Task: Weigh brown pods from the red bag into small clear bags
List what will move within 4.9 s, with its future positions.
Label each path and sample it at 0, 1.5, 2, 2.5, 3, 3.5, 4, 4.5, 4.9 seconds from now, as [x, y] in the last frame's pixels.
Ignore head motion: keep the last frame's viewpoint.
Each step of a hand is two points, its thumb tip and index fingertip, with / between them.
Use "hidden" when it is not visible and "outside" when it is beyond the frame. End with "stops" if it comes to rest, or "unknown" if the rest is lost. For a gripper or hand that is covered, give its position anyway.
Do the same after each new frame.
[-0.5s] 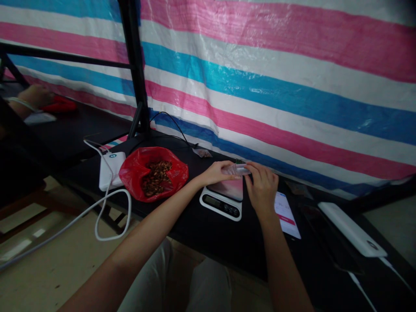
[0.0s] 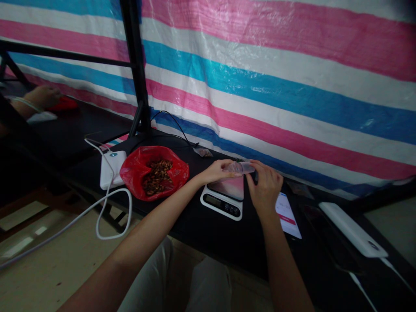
small clear plastic scoop cup: [246, 167] [163, 180] [166, 175] [165, 174] [161, 170] [242, 167] [251, 166] [247, 166] [245, 166]
small clear plastic bag: [231, 168] [225, 180] [225, 180] [225, 180] [225, 180] [225, 180] [232, 179] [228, 170] [219, 157]
red plastic bag of brown pods: [155, 172] [157, 173] [163, 173] [162, 172] [158, 171] [152, 171] stops
left hand: [240, 175]/[240, 170] [141, 167]/[136, 148] [144, 161]/[150, 162] [148, 156]/[152, 162] [138, 153]/[140, 150] [185, 162]/[187, 149] [235, 191]/[238, 175] [233, 177]/[236, 166] [222, 153]/[227, 148]
right hand: [248, 172]/[250, 164] [167, 186]/[164, 173] [168, 178]/[168, 171] [162, 179]/[164, 169] [159, 178]/[161, 166] [239, 173]/[241, 163] [250, 169]/[252, 161] [247, 170]/[249, 162] [244, 171]/[249, 161]

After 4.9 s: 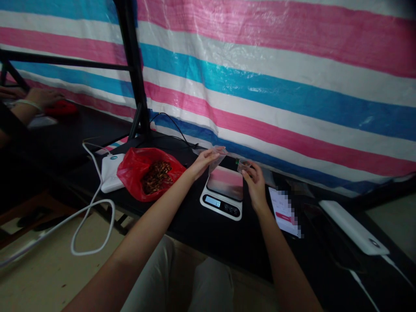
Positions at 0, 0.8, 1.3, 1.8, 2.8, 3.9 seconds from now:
small clear plastic bag: [217, 158] [218, 158] [230, 169] [228, 170] [230, 180] [222, 182]
left hand: [220, 155]/[225, 149] [222, 155]/[226, 148] [235, 176]/[238, 167] [235, 175]/[238, 169] [232, 176]/[234, 164] [140, 191]/[147, 188]
right hand: [243, 171]/[248, 161] [247, 169]/[249, 163] [247, 171]/[253, 161] [247, 172]/[248, 160] [248, 172]/[254, 166] [167, 173]/[155, 171]

